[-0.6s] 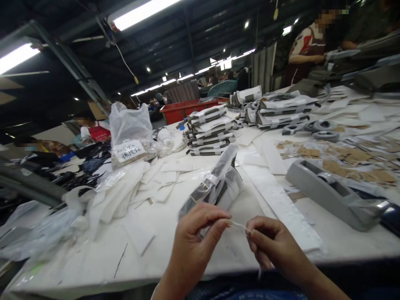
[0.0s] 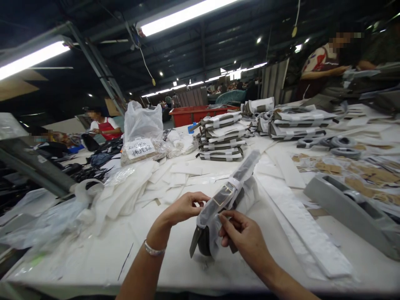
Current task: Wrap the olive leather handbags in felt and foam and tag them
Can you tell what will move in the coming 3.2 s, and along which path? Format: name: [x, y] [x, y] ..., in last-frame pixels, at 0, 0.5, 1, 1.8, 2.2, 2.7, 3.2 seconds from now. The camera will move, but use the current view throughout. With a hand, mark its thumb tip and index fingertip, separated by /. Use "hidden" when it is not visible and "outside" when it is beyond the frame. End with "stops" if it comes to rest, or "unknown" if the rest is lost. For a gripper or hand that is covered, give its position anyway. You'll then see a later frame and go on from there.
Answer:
brown and white hang tag with string: [232, 242] [234, 248] [229, 237] [235, 254] [218, 240] [202, 209] [195, 211]
left hand: [212, 211]/[215, 208] [199, 202]/[199, 209] [186, 207]/[191, 205] [190, 215]/[194, 202] [193, 221]/[194, 221] [189, 210]/[184, 188] [193, 220]/[194, 202]
right hand: [219, 215]/[217, 217] [219, 232]/[218, 222] [234, 235]/[231, 225] [225, 251]/[224, 232] [220, 238]/[209, 239] [210, 215]/[207, 209] [208, 220]/[199, 203]

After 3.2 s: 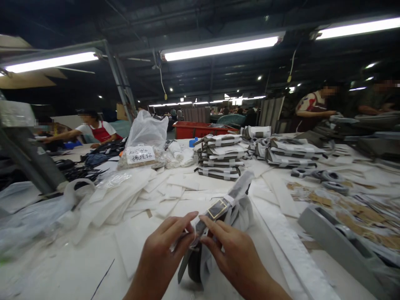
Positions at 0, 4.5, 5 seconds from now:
olive handbag wrapped in felt and foam: [220, 221] [220, 134] [220, 134]
olive leather handbag with gold clasp: hidden outside [362, 149]
right hand: [206, 237]/[199, 217] outside [389, 149]/[396, 151]

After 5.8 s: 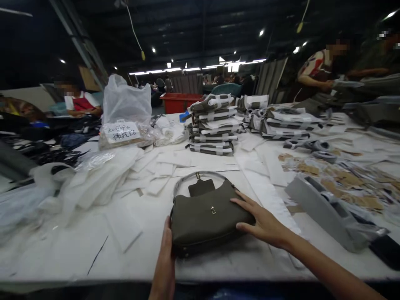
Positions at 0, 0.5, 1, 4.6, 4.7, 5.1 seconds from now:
thin white felt sheet: hidden hidden hidden [127, 195] [126, 190] [119, 207]
left hand: [165, 229]/[165, 217] [204, 251]/[206, 219] [208, 262]/[218, 236] unknown
right hand: [238, 228]/[233, 200] [240, 248]/[226, 217] [236, 254]/[222, 229] [141, 198]/[141, 201] [143, 198]/[142, 200] [147, 183]/[146, 182]

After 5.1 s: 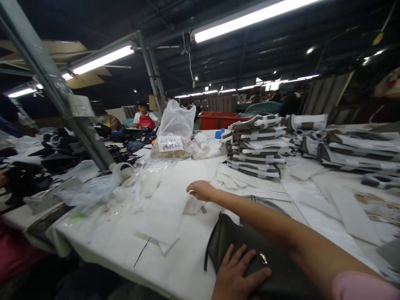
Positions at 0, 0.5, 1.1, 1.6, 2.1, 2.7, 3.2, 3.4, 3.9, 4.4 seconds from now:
thin white felt sheet: [166, 210] [172, 259] [238, 210] [264, 247] [268, 252] [274, 254] [272, 257] stops
left hand: [265, 299]/[269, 271] outside/[273, 274] [261, 298]/[271, 271] [259, 297]/[268, 282] outside/[272, 287] [268, 275]/[271, 251] [258, 280]/[263, 257] [258, 280]/[263, 258] unknown
right hand: [190, 193]/[188, 192] [186, 232]/[170, 240] [278, 192]/[258, 182] [267, 286]/[256, 261] [275, 292]/[258, 256] [277, 296]/[257, 270] [282, 272]/[268, 264] [283, 273]/[267, 266] [286, 274]/[268, 268] [287, 274]/[267, 266]

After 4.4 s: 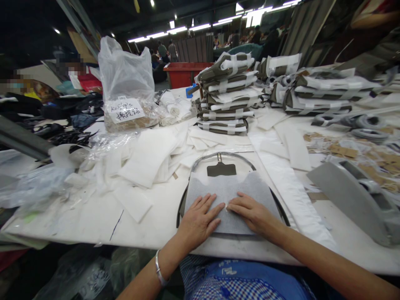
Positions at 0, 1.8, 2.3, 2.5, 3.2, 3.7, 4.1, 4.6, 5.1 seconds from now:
thin white felt sheet: [230, 203] hidden hidden hidden [228, 208] [227, 202] [227, 205] [229, 211] [233, 216]

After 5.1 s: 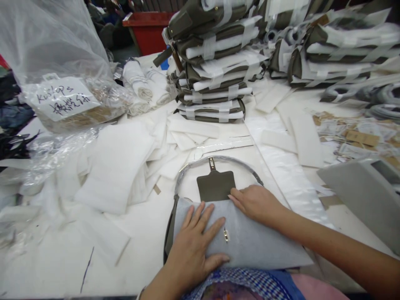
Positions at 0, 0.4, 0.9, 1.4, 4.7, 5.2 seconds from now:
olive leather handbag with gold clasp: [226, 232] [226, 232] [224, 224] [225, 221] [211, 179] [211, 179]
small white foam strip: [278, 140] [278, 140] [278, 140] [278, 140] [278, 140] [281, 118]
left hand: [227, 260]/[224, 219] [225, 255]/[226, 222] [228, 259]/[225, 225] [226, 262]/[221, 234] unknown
right hand: [230, 197]/[236, 198] [221, 180]/[217, 169] [234, 226]/[215, 227] [228, 244]/[218, 239] [304, 105]/[304, 103] [278, 113]/[279, 112]

